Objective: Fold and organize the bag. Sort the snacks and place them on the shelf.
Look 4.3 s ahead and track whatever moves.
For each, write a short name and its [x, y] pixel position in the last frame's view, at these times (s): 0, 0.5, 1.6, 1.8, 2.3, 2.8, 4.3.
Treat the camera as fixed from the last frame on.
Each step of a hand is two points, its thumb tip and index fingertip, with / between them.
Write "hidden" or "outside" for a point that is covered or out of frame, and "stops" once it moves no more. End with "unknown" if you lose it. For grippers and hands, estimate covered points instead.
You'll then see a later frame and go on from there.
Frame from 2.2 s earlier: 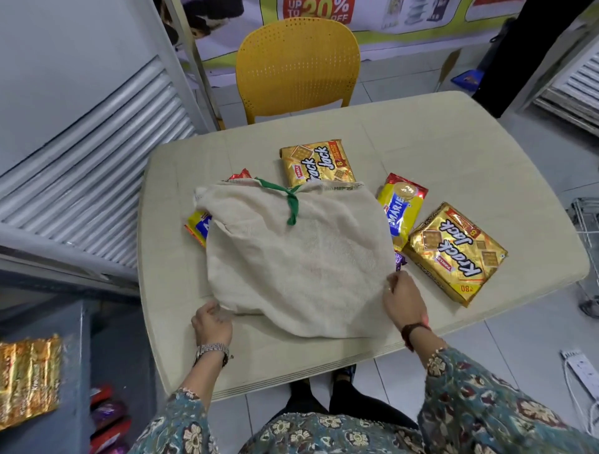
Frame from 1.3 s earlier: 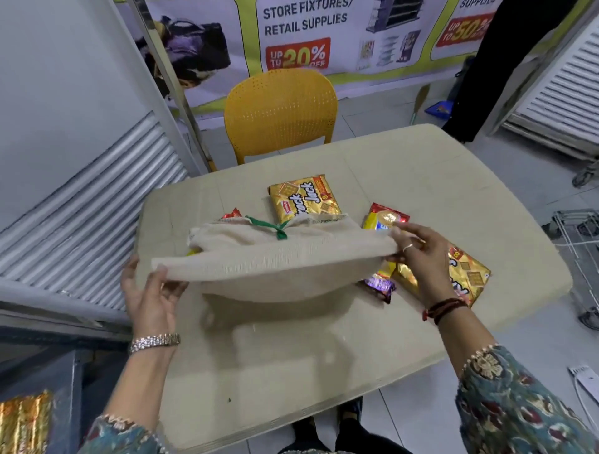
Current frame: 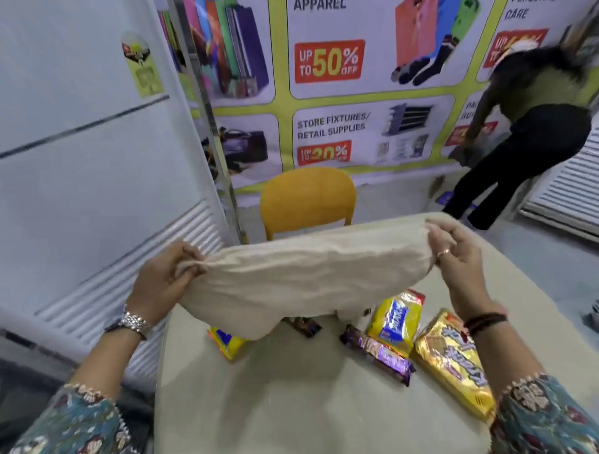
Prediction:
cream cloth bag with green handles: [304, 276] [328, 361] [319, 396] [319, 395] [317, 401] [390, 329] [493, 309]
gold Krack Jack biscuit pack: [457, 360] [457, 360] [457, 360] [457, 360] [457, 360] [457, 360] [453, 378]
left hand: [206, 272]/[201, 266] outside [233, 361]/[226, 364] [235, 385]/[215, 401] [250, 418]/[240, 411] [349, 297]/[357, 288] [444, 355]/[424, 336]
right hand: [429, 234]/[422, 234] [447, 400]/[443, 393] [401, 319]/[403, 319] [401, 343]/[413, 349] [398, 392]/[414, 390] [499, 320]/[496, 314] [492, 373]/[498, 383]

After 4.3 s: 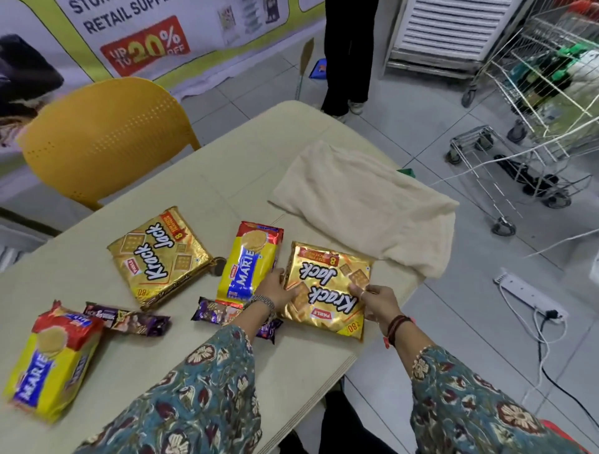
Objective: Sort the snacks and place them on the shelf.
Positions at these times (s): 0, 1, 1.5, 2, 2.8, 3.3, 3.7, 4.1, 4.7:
gold Krack Jack biscuit pack: [328, 290] [214, 414] [199, 405] [222, 425] [222, 425] [222, 425] [222, 425] [222, 425] hidden
gold Krack Jack biscuit pack: [161, 256] [161, 256] [161, 256] [154, 258] [159, 257] [168, 377] [185, 406] [178, 417] [186, 419]
left hand: [303, 288]/[285, 271] outside/[148, 443] outside [127, 309]/[116, 296] [120, 295]/[122, 287] outside outside outside [15, 400]/[38, 394]
right hand: [350, 284]/[358, 288] [213, 434]/[243, 402] [204, 397]/[214, 384] [193, 264]/[198, 249] [180, 258]/[192, 259] [188, 407]/[196, 387] [192, 441]/[212, 409] [143, 392]/[158, 353] [51, 339]/[76, 320]

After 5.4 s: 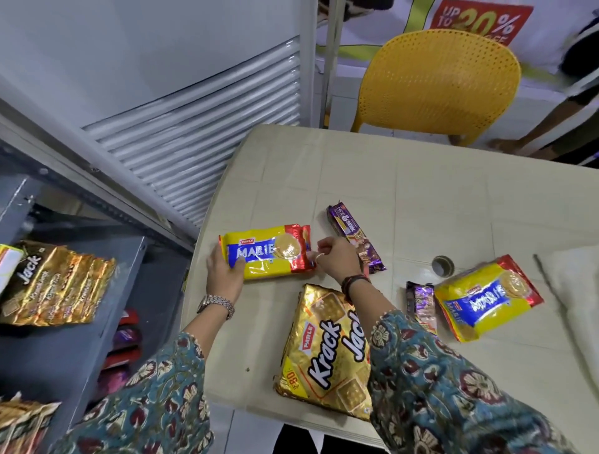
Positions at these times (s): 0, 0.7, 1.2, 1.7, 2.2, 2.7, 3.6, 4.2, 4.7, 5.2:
yellow Marie biscuit pack: [266, 252] [260, 266] stops
yellow Marie biscuit pack: [487, 298] [480, 297] [476, 300] [418, 246] [271, 238] [276, 240] [261, 229] stops
purple Hide & Seek pack: [356, 237] [356, 237] [356, 237] [356, 237] [356, 237] [344, 227] [435, 296] [429, 310] [436, 297] [399, 300]
purple Hide & Seek pack: [422, 306] [422, 306] [422, 306] [422, 306] [422, 306] [422, 306] [422, 306] [417, 326] [424, 322] [391, 318]
left hand: [241, 258]/[226, 242] [445, 284]/[444, 271] [465, 313]/[450, 277] [391, 248]/[388, 220] [235, 233]/[232, 214] [219, 230]/[222, 218] [235, 314]/[218, 273] [232, 324]/[215, 284] [260, 325]/[252, 289] [380, 258]/[365, 268]
right hand: [307, 252]/[317, 248] [519, 306]/[526, 296] [514, 289]/[528, 291] [459, 244]/[472, 249] [297, 238]/[308, 252] [344, 247]/[359, 232] [430, 316]/[457, 303] [419, 342]/[443, 333] [436, 333]/[453, 316] [432, 335]/[428, 299]

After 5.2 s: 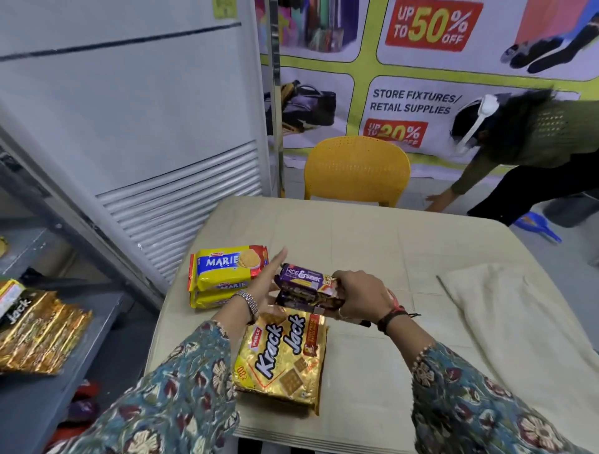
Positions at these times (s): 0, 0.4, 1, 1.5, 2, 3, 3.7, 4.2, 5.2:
purple Hide & Seek pack: [309, 282] [287, 292] [234, 294] outside hidden hidden hidden hidden hidden
purple Hide & Seek pack: [309, 301] [288, 312] [242, 317] outside hidden hidden hidden hidden hidden
left hand: [288, 247]/[294, 272] [279, 278]/[283, 292] [194, 294]/[210, 297] outside unknown
right hand: [337, 309]/[334, 286] [310, 315]/[301, 281] [256, 272]/[260, 291] outside unknown

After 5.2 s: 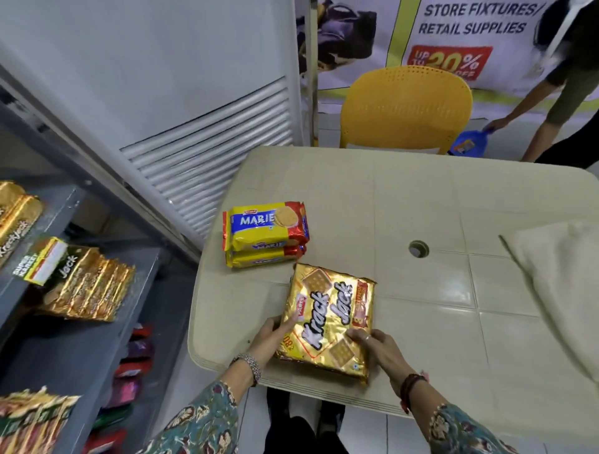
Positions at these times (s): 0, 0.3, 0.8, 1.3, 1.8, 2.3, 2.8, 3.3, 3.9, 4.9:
gold Krack Jack biscuit pack: [328, 318] [295, 350] [86, 339] outside outside outside stops
yellow Marie biscuit pack: [265, 256] [265, 256] [265, 256] [265, 256] [265, 256] [265, 256] [265, 256] [266, 254] [243, 248] hidden
yellow Marie biscuit pack: [266, 225] [266, 225] [266, 225] [266, 225] [266, 225] [266, 225] [266, 225] [267, 225] [237, 219] hidden
left hand: [303, 311]/[296, 320] [257, 352]/[254, 352] [30, 376]/[76, 370] outside outside outside [136, 244]/[151, 242] [235, 221]/[238, 240] [193, 226]/[211, 239] unknown
right hand: [347, 331]/[354, 334] [312, 361]/[325, 358] [122, 325]/[151, 317] outside outside outside [261, 179]/[256, 188] [291, 217]/[298, 227] [247, 206]/[257, 208] unknown

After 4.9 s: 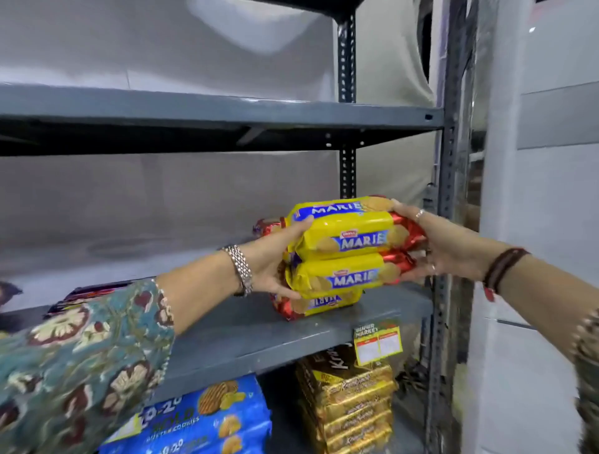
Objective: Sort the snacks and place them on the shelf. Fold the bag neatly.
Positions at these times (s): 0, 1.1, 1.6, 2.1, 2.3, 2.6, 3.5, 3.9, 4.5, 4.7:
yellow Marie biscuit pack: [348, 274] [310, 272] [310, 272] hidden hidden hidden hidden hidden hidden hidden
yellow Marie biscuit pack: [351, 227] [313, 237] [313, 237] hidden hidden hidden hidden hidden hidden hidden
left hand: [311, 219]/[317, 244] [249, 247]/[254, 258] [377, 390]/[390, 390] unknown
right hand: [388, 205]/[380, 228] [363, 233]/[368, 254] outside unknown

